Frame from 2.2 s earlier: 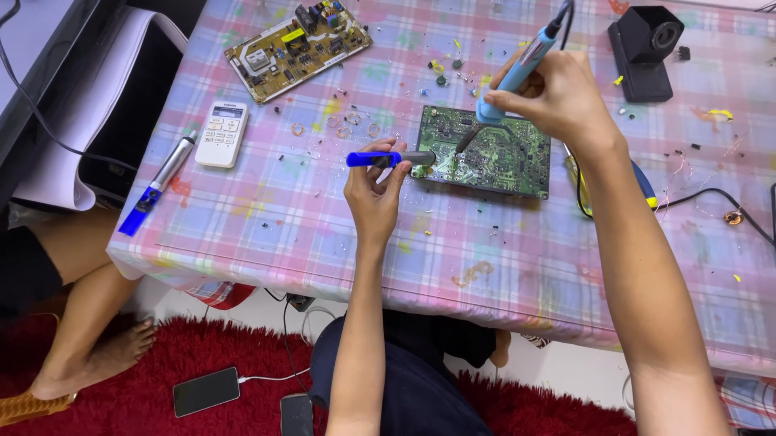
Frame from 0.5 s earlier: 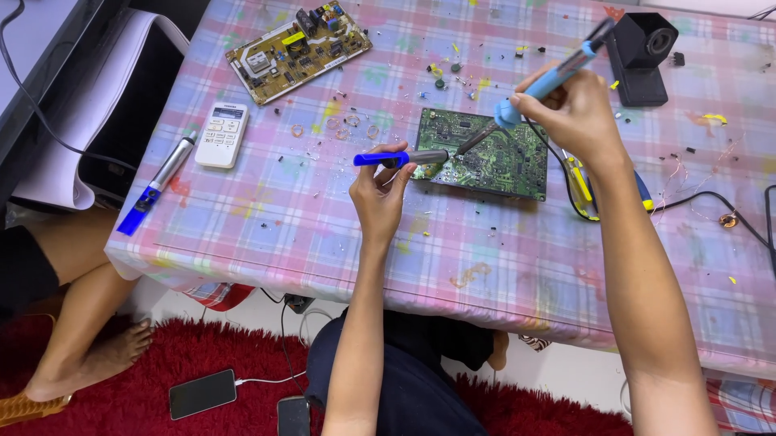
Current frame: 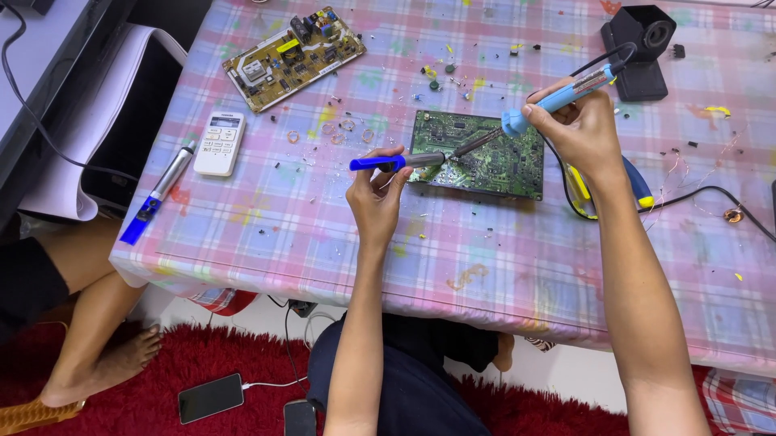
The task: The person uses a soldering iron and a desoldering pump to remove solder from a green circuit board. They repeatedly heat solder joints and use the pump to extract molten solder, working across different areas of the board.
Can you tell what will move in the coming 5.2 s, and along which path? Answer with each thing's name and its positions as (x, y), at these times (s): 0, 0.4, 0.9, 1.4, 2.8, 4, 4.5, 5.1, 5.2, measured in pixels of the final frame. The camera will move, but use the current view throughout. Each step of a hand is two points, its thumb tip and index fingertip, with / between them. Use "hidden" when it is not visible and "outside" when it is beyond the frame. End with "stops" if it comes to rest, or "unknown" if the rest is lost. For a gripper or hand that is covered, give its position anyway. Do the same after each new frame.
light blue soldering iron: (536, 110) (569, 116) (568, 131) (551, 138) (498, 103) (484, 88) stops
blue and silver desoldering pump: (399, 162) (419, 143) (384, 150) (371, 163) (362, 156) (368, 172) (369, 173) (353, 171) (345, 169)
left hand: (408, 168)/(393, 153) (436, 153)/(423, 137) (404, 151)/(394, 141) (382, 164)/(366, 157) (374, 156)/(360, 151) (379, 174)/(367, 162) (379, 176)/(369, 164) (361, 169)/(351, 159) (346, 166)/(337, 157)
right hand: (526, 108)/(530, 105) (575, 105)/(579, 103) (577, 116)/(577, 123) (556, 122)/(555, 127) (487, 120)/(486, 106) (470, 104)/(471, 96) stops

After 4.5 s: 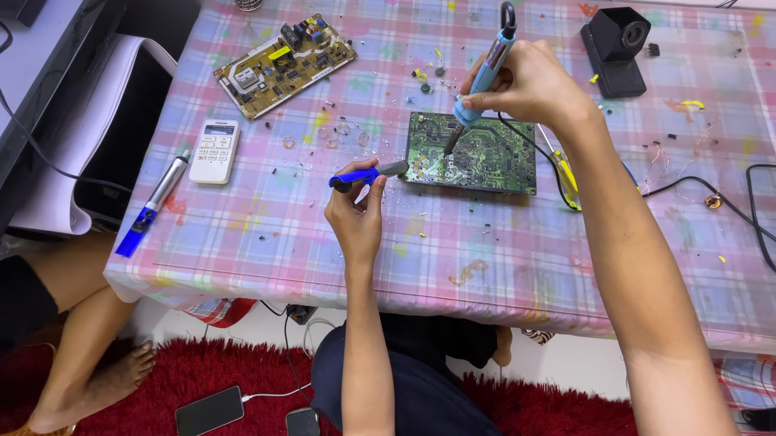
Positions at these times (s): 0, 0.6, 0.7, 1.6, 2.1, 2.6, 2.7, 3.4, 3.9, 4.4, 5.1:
light blue soldering iron: (479, 88) (476, 89) (479, 89) (477, 91) (482, 87) (535, 129) (537, 131) (565, 126) (557, 136) (539, 141) (539, 142)
blue and silver desoldering pump: (371, 174) (356, 174) (347, 172) (345, 181) (359, 157) (398, 159) (399, 158) (429, 138) (371, 161) (351, 173) (370, 169)
left hand: (381, 177)/(371, 166) (363, 171)/(353, 162) (348, 168)/(339, 160) (339, 176)/(329, 185) (371, 156)/(352, 144) (410, 161)/(390, 150) (410, 162)/(390, 151) (446, 149)/(434, 130) (388, 163)/(373, 154) (362, 173)/(340, 170) (378, 169)/(358, 165)
right hand: (467, 107)/(469, 97) (465, 107)/(467, 98) (465, 108)/(468, 99) (465, 109)/(466, 98) (468, 101)/(470, 92) (530, 120)/(533, 118) (534, 122)/(537, 123) (566, 116)/(567, 119) (560, 122)/(561, 125) (546, 125)/(546, 132) (546, 127)/(545, 133)

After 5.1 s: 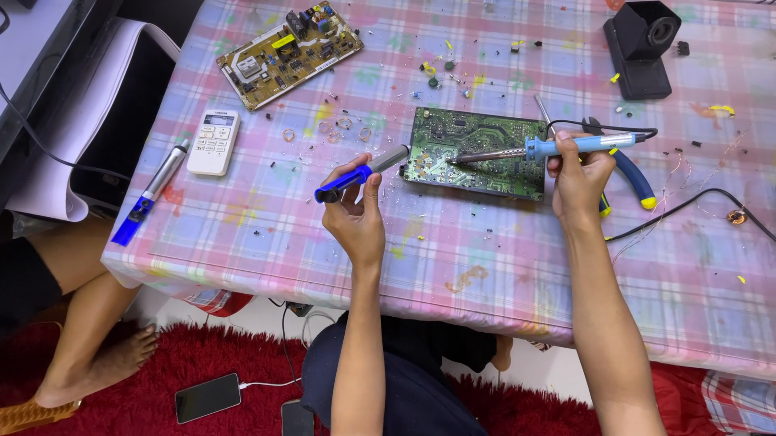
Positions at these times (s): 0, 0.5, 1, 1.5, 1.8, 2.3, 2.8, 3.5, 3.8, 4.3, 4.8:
blue and silver desoldering pump: (365, 172) (358, 166) (331, 153) (339, 172) (347, 168) (363, 174) (359, 181) (381, 173) (385, 170) stops
left hand: (374, 172)/(353, 167) (359, 167)/(339, 164) (318, 141)/(315, 136) (295, 166)/(327, 152) (337, 159)/(317, 169) (372, 159)/(350, 157) (372, 170)/(334, 154) (392, 176)/(355, 164) (397, 174)/(361, 162) stops
right hand: (558, 132)/(557, 138) (558, 133)/(558, 139) (555, 135)/(557, 134) (557, 148)/(557, 143) (557, 148)/(557, 143) (561, 147)/(557, 144) (561, 144)/(559, 141) (554, 147)/(558, 138) (560, 144)/(561, 144) stops

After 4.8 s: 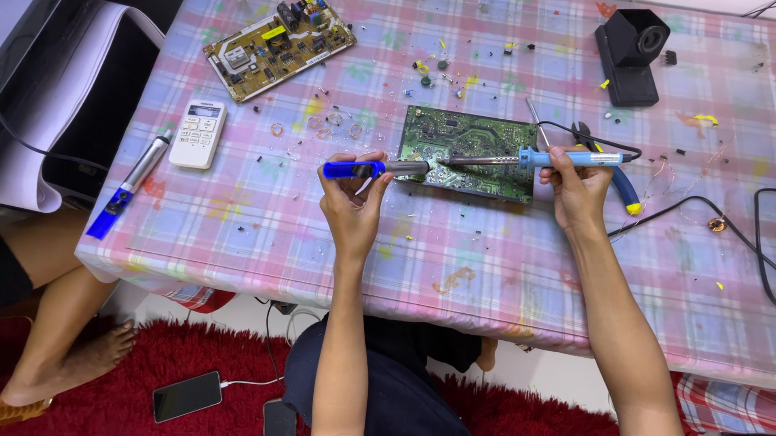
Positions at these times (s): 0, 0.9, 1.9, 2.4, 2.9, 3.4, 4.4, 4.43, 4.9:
light blue soldering iron: (540, 160) (544, 158) (540, 154) (521, 98) (507, 103) (500, 99) (508, 100) (510, 100) (555, 137)
blue and silver desoldering pump: (378, 168) (374, 167) (385, 167) (383, 167) (382, 169) (380, 169) (389, 169) (390, 169) (446, 128)
left hand: (389, 174)/(354, 160) (388, 170)/(351, 157) (398, 172)/(364, 158) (394, 174)/(363, 159) (392, 175)/(361, 162) (391, 176)/(358, 162) (400, 178)/(370, 162) (401, 178)/(372, 162) (455, 142)/(440, 112)
right hand: (553, 149)/(552, 150) (558, 145)/(557, 149) (550, 137)/(550, 143) (508, 93)/(515, 96) (495, 109)/(500, 100) (487, 104)/(492, 95) (496, 104)/(501, 95) (497, 104)/(502, 96) (564, 127)/(567, 124)

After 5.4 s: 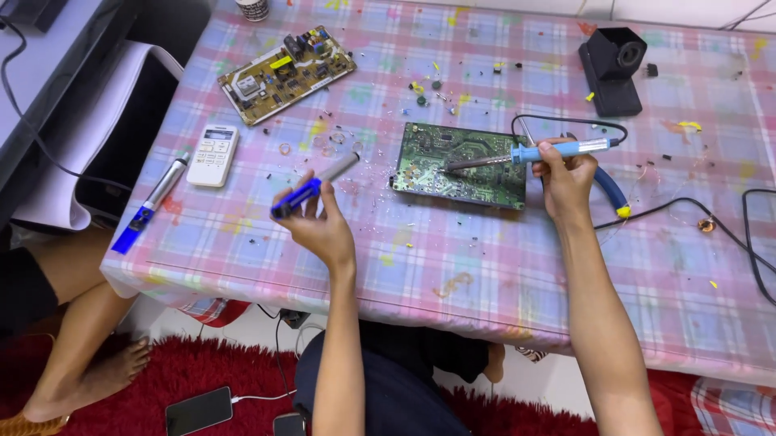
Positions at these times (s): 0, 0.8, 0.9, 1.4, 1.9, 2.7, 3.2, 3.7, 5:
light blue soldering iron: (533, 153) (528, 156) (528, 156) (528, 155) (516, 132) (481, 123) (479, 115) stops
blue and silver desoldering pump: (318, 184) (338, 188) (338, 187) (340, 188) (338, 183) (336, 170) (342, 141) (328, 138) (384, 177)
left hand: (332, 184)/(295, 191) (347, 188)/(314, 191) (348, 188)/(315, 191) (349, 187)/(316, 190) (348, 184)/(318, 183) (339, 168)/(321, 158) (307, 121)/(343, 135) (325, 129)/(313, 129) (390, 182)/(376, 167)
right hand: (539, 143)/(541, 144) (534, 144)/(536, 145) (535, 144)/(536, 145) (535, 143)/(537, 146) (511, 125)/(517, 122) (470, 132)/(474, 123) (468, 130)/(467, 115) (458, 128)/(461, 119) (467, 118)/(468, 114)

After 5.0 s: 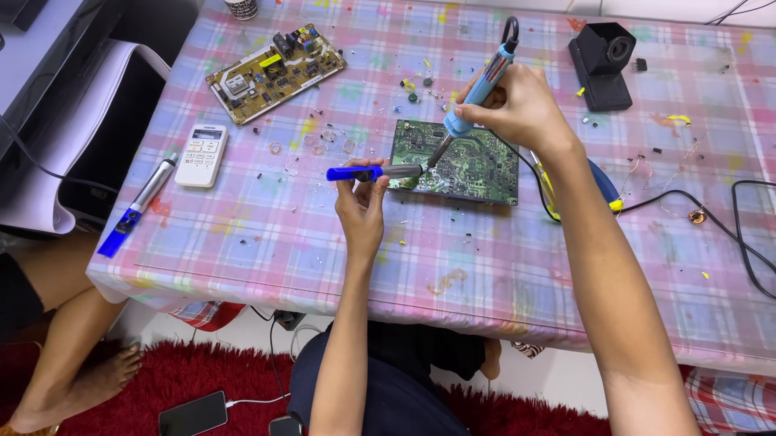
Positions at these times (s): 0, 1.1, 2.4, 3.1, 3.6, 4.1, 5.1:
light blue soldering iron: (470, 104) (541, 137) (518, 144) (460, 98) (457, 96) (463, 98) (458, 92)
blue and silver desoldering pump: (377, 172) (412, 143) (328, 172) (311, 174) (312, 175) (306, 182) (319, 170)
left hand: (383, 177)/(369, 162) (432, 152)/(410, 139) (338, 166)/(319, 163) (319, 168)/(302, 161) (320, 169)/(303, 163) (305, 171)/(295, 170) (315, 169)/(302, 185)
right hand: (461, 111)/(461, 108) (545, 127)/(548, 126) (519, 132)/(523, 132) (450, 106)/(451, 100) (448, 102)/(447, 99) (452, 106)/(453, 103) (445, 102)/(448, 99)

